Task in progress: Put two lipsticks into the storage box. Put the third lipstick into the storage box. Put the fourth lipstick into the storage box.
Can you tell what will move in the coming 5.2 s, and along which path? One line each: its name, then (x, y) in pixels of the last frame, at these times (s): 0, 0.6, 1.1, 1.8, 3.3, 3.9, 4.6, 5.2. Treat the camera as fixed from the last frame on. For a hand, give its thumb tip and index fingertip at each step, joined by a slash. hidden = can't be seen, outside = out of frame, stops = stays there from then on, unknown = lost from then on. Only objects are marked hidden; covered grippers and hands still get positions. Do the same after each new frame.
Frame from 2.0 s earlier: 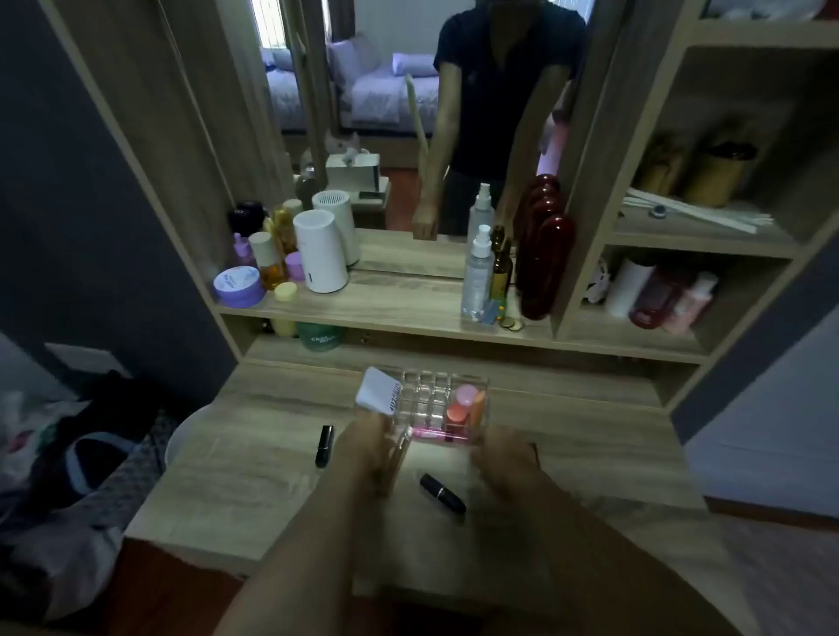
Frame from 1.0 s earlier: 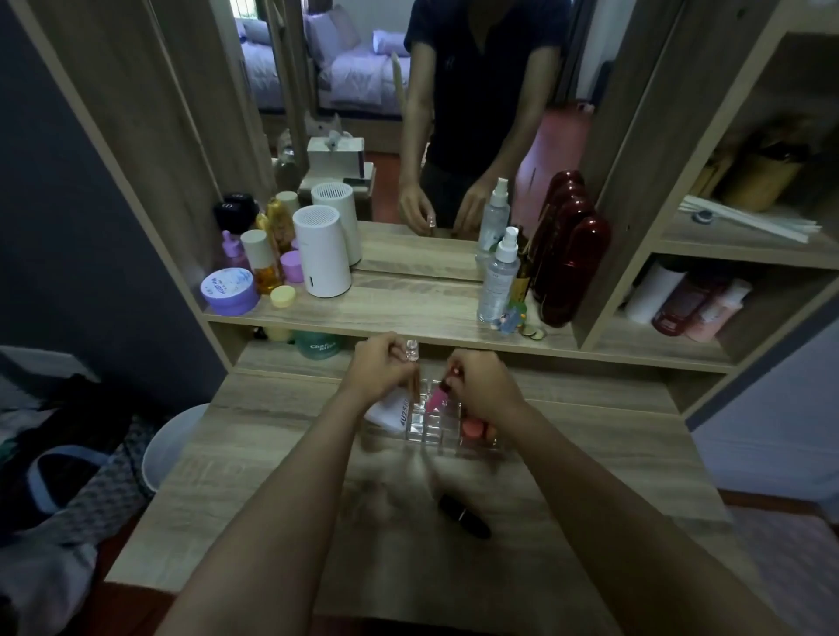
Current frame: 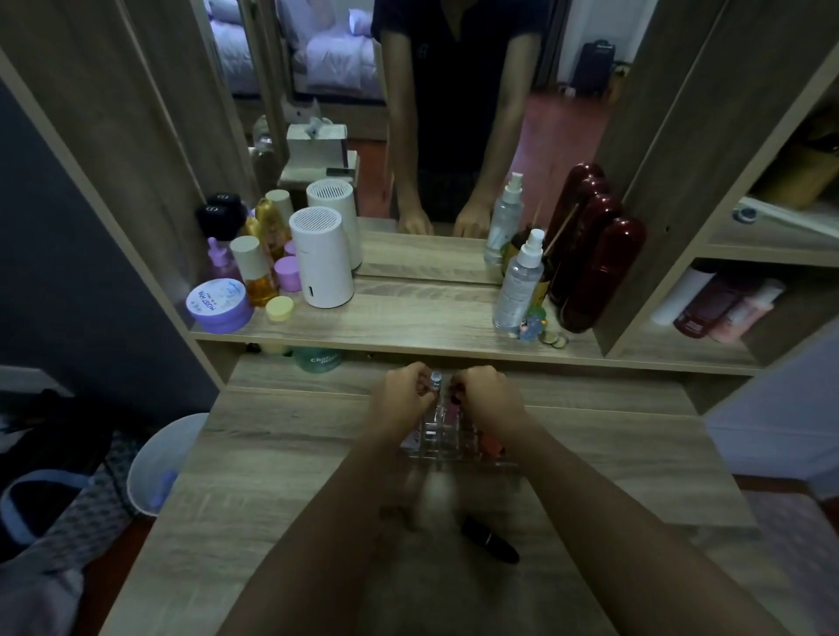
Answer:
slim red-brown lipstick: (598, 508) (598, 508) (598, 508) (587, 426) (477, 384) (471, 394) stops
square black lipstick: (345, 497) (345, 497) (345, 497) (372, 485) (381, 482) (407, 432) (430, 408) (432, 416)
left hand: (434, 391)/(432, 379) (409, 387)/(406, 367) (348, 454)/(334, 442) (377, 497)/(371, 481) (391, 487)/(388, 473) (407, 443)/(414, 424) (430, 416)/(427, 398) (427, 422)/(433, 409)
right hand: (461, 394)/(455, 393) (524, 375)/(529, 374) (581, 511)/(587, 502) (588, 446)/(597, 440) (471, 389)/(471, 379) (471, 400)/(468, 396) (481, 403)/(478, 403) (486, 531)/(491, 504)

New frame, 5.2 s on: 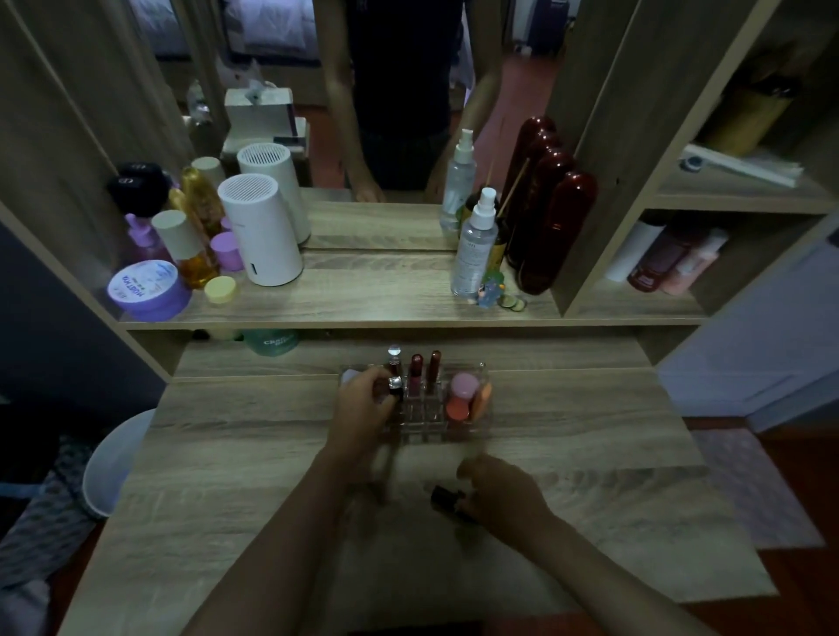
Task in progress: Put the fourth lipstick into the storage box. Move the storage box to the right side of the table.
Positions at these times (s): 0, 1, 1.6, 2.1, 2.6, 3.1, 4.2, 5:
rounded black lipstick: (454, 504) (417, 381) (413, 386) stops
left hand: (390, 396)/(395, 382) (387, 393)/(391, 382) (389, 393)/(392, 380) (396, 387)/(387, 376) (392, 360)/(387, 339) (389, 360)/(383, 345) (387, 363)/(377, 346) (333, 422)/(334, 414)
right hand: (454, 496)/(459, 470) (422, 380)/(415, 370) (423, 387)/(411, 375) (420, 381)/(414, 374) (440, 349)/(439, 347) (438, 347)/(437, 343) (441, 348)/(446, 333) (494, 419)/(492, 439)

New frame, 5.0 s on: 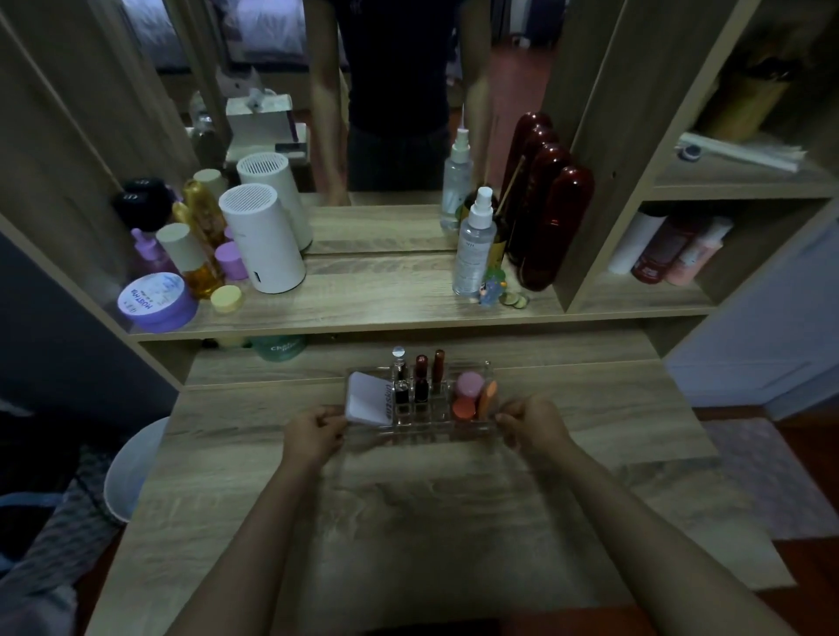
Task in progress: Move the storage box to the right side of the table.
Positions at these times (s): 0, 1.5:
clear acrylic storage box: (419, 403) (539, 399)
pink lipstick with dark red cap: (421, 367) (534, 366)
nude lip gloss with silver cap: (399, 363) (508, 361)
slim red-brown lipstick: (438, 366) (567, 363)
square black lipstick: (401, 392) (516, 390)
rounded black lipstick: (421, 389) (533, 388)
left hand: (341, 424)/(342, 417) (460, 418)/(458, 414)
right hand: (501, 417)/(500, 437) (606, 408)/(605, 418)

